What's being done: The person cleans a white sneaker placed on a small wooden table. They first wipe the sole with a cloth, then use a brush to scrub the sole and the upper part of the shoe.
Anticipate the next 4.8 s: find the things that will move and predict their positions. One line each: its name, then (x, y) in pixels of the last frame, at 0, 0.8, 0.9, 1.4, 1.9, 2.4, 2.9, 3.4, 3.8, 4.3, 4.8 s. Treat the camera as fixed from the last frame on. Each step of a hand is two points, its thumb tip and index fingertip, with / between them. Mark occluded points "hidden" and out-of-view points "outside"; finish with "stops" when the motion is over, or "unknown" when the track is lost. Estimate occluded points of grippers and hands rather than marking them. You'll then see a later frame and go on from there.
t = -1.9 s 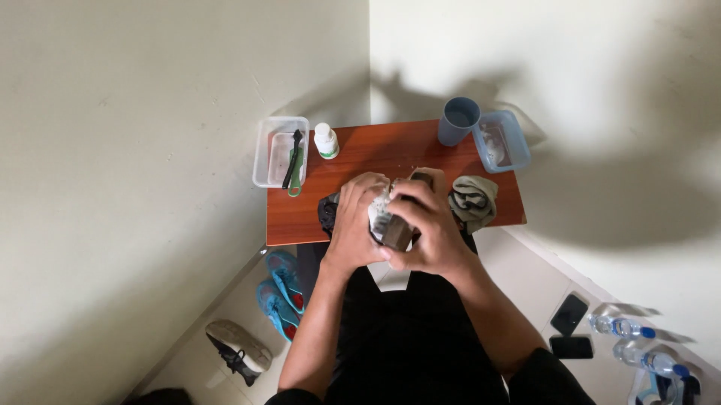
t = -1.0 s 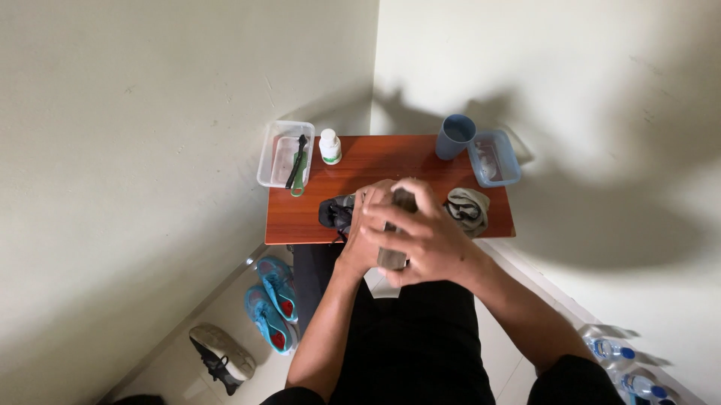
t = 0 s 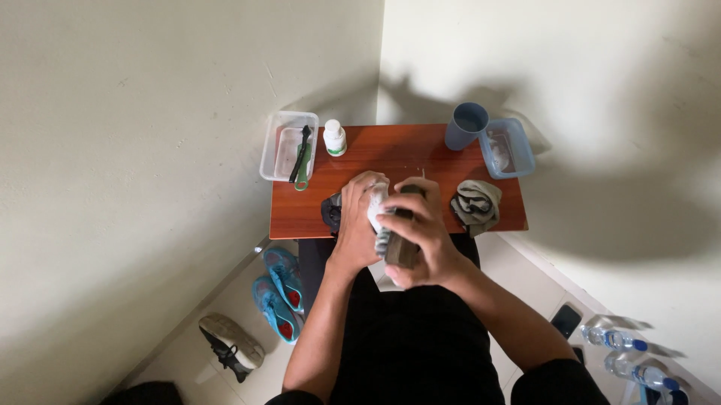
wooden scrub brush: (402, 227) (397, 222) (394, 239) (397, 216) (410, 184) (421, 174) (423, 175) (413, 192) (405, 185) (406, 186) (409, 198)
left hand: (409, 225)/(386, 189) (415, 241)/(402, 187) (421, 245)/(404, 190) (422, 224)/(410, 188) (421, 242)/(417, 194) (420, 240)/(412, 186) (416, 230)/(406, 178) (412, 229)/(391, 169) (402, 221)/(387, 169) (399, 232)/(389, 175) (404, 237)/(397, 179)
right hand: (380, 269)/(374, 226) (379, 274)/(362, 233) (379, 286)/(361, 250) (390, 255)/(367, 223) (395, 225)/(377, 185) (406, 217)/(386, 172) (404, 213)/(393, 171) (392, 227)/(388, 180) (391, 210)/(389, 163) (389, 220)/(381, 171) (381, 238)/(381, 188)

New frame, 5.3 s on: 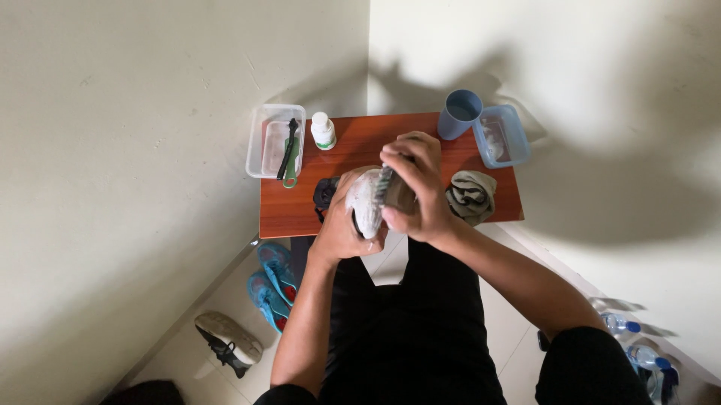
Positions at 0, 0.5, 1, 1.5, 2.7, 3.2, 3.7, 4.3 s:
wooden scrub brush: (395, 185) (398, 181) (394, 187) (395, 180) (391, 190) (393, 193) (393, 191) (382, 232)
left hand: (389, 230)/(385, 178) (387, 228)/(383, 176) (388, 227)/(381, 173) (388, 223)/(381, 174) (408, 232)/(401, 174) (406, 237)/(399, 179) (395, 240)/(372, 168) (393, 228)/(373, 179)
right hand: (381, 211)/(378, 157) (382, 204)/(383, 154) (377, 214)/(378, 167) (381, 206)/(381, 155) (366, 233)/(350, 176) (373, 242)/(357, 186) (372, 236)/(369, 181) (370, 269)/(358, 241)

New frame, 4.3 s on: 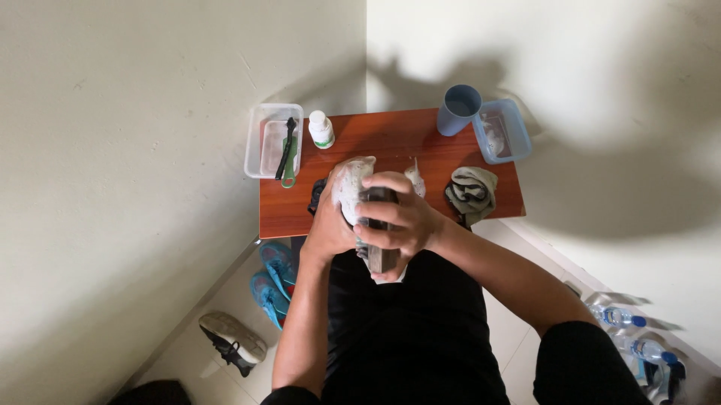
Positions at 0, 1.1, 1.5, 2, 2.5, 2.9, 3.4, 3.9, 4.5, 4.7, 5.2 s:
black sneaker with foamy white sole: (348, 191) (350, 197) (344, 198) (345, 197) (351, 201) (354, 200) (338, 193) (323, 182) (336, 192) stops
wooden scrub brush: (380, 228) (381, 205) (365, 227) (370, 231) (387, 221) (394, 193) (371, 214) (361, 199) (371, 181) (366, 186) (359, 205)
left hand: (390, 225)/(369, 175) (403, 242)/(378, 178) (405, 234)/(389, 187) (405, 227)/(395, 184) (411, 239)/(397, 185) (391, 242)/(375, 175) (379, 228)/(358, 180) (371, 219)/(339, 170) (370, 230)/(356, 172) (361, 235)/(351, 172) (354, 239)/(349, 174)
right hand: (369, 266)/(355, 238) (364, 253)/(349, 208) (351, 273)/(326, 233) (357, 278)/(334, 237) (376, 272)/(351, 225) (374, 243)/(364, 195) (350, 266)/(345, 223) (341, 246)/(335, 202) (352, 230)/(348, 187) (345, 237)/(344, 190) (340, 257)/(335, 213)

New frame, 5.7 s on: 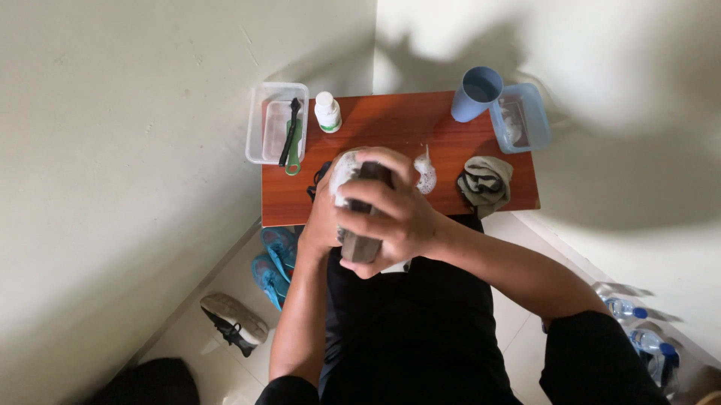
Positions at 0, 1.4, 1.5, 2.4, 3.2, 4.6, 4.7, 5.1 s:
black sneaker with foamy white sole: (340, 183) (344, 180) (347, 182) (368, 179) (364, 178) (384, 193) (382, 192) (392, 178)
wooden scrub brush: (365, 214) (383, 176) (388, 177) (408, 176) (401, 199) (421, 180) (417, 176) (452, 185)
left hand: (381, 214)/(368, 168) (374, 201)/(368, 152) (377, 211)/(370, 152) (405, 214)/(397, 150) (404, 215)/(392, 150) (409, 214)/(412, 167) (405, 211)/(406, 164) (420, 204)/(421, 148)
right hand: (341, 268)/(335, 222) (380, 195)/(390, 155) (387, 195)/(399, 166) (404, 196)/(411, 156) (398, 216)/(399, 185) (418, 198)/(422, 159) (416, 197)/(422, 158) (452, 196)/(475, 160)

